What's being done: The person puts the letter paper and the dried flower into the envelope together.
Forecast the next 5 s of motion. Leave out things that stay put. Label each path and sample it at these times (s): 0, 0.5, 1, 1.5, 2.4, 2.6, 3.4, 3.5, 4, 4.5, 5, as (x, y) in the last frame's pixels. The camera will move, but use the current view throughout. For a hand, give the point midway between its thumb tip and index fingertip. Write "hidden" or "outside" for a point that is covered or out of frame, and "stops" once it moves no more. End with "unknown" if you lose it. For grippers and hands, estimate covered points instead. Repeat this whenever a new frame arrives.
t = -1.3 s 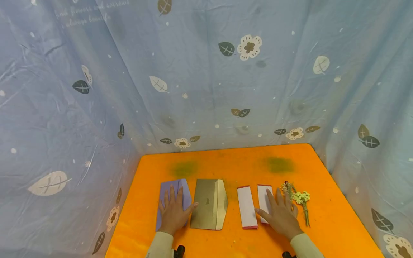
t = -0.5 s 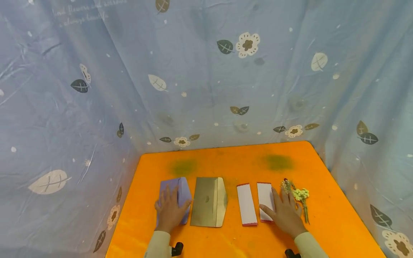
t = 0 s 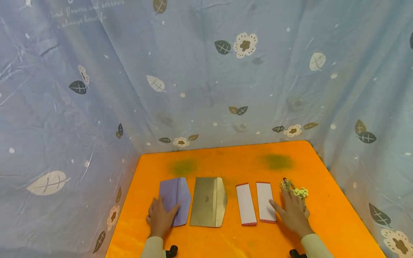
yellow dried flower sprig: (303, 196) (303, 196) (303, 196) (303, 196) (296, 199) (296, 200) (296, 195) (294, 195) (283, 195) (279, 195) (275, 195)
right hand: (278, 196) (293, 194) (314, 194) (313, 192) (309, 193) (309, 194) (309, 190) (308, 190) (296, 190) (293, 190) (290, 190)

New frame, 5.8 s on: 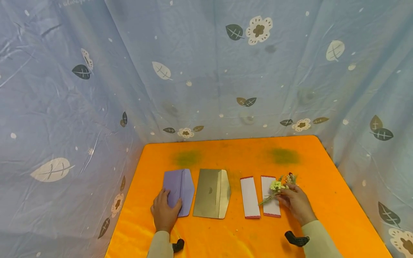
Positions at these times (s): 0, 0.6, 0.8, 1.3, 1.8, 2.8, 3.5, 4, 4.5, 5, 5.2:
yellow dried flower sprig: (274, 191) (267, 192) (265, 192) (261, 191) (258, 192) (248, 194) (244, 193) (241, 193) (237, 194) (235, 193) (233, 193)
right hand: (286, 187) (277, 187) (275, 187) (271, 188) (268, 189) (257, 191) (253, 189) (250, 189) (246, 190) (243, 190) (242, 190)

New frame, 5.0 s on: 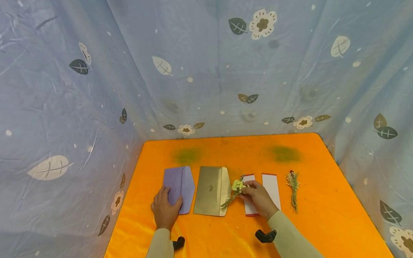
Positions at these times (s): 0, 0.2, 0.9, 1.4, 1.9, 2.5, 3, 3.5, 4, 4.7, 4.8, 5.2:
yellow dried flower sprig: (236, 191) (234, 191) (228, 192) (224, 192) (218, 191) (209, 189) (203, 191) (200, 191) (200, 191) (193, 189) (191, 191) (187, 192)
right hand: (244, 188) (243, 188) (236, 188) (232, 188) (226, 188) (217, 187) (211, 188) (208, 188) (208, 187) (201, 188) (199, 188) (194, 189)

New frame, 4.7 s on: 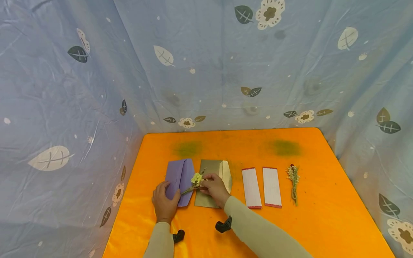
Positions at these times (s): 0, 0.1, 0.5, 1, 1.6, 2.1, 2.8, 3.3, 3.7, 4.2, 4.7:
yellow dried flower sprig: (194, 183) (192, 184) (189, 186) (185, 182) (184, 182) (184, 178) (183, 175) hidden hidden hidden hidden
right hand: (202, 181) (200, 182) (195, 183) (194, 178) (192, 180) (187, 180) (181, 178) (182, 171) (179, 170) (181, 171) (194, 176)

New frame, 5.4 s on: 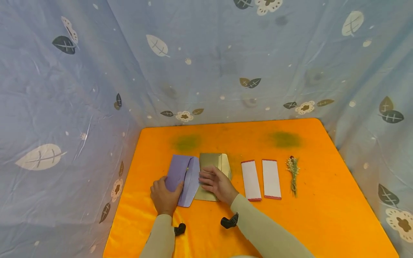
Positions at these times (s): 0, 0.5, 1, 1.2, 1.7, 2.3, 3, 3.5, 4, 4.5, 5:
folded white letter paper with red edges: (271, 179) (271, 179) (271, 179) (271, 179) (271, 179) (271, 179) (270, 179) (269, 179) (270, 179) (276, 175) (274, 170)
right hand: (209, 169) (227, 165) (245, 162) (255, 161) (279, 165) (283, 168) (282, 171) (279, 176) (279, 179) (286, 175) (284, 172)

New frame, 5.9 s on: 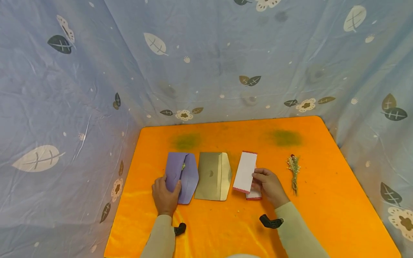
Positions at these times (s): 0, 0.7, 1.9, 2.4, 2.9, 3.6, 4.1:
folded white letter paper with red edges: (245, 172) (229, 179) (202, 176) (194, 175) (188, 177) (185, 177) (184, 176)
right hand: (254, 174) (239, 180) (211, 178) (202, 177) (195, 178) (191, 179) (187, 177)

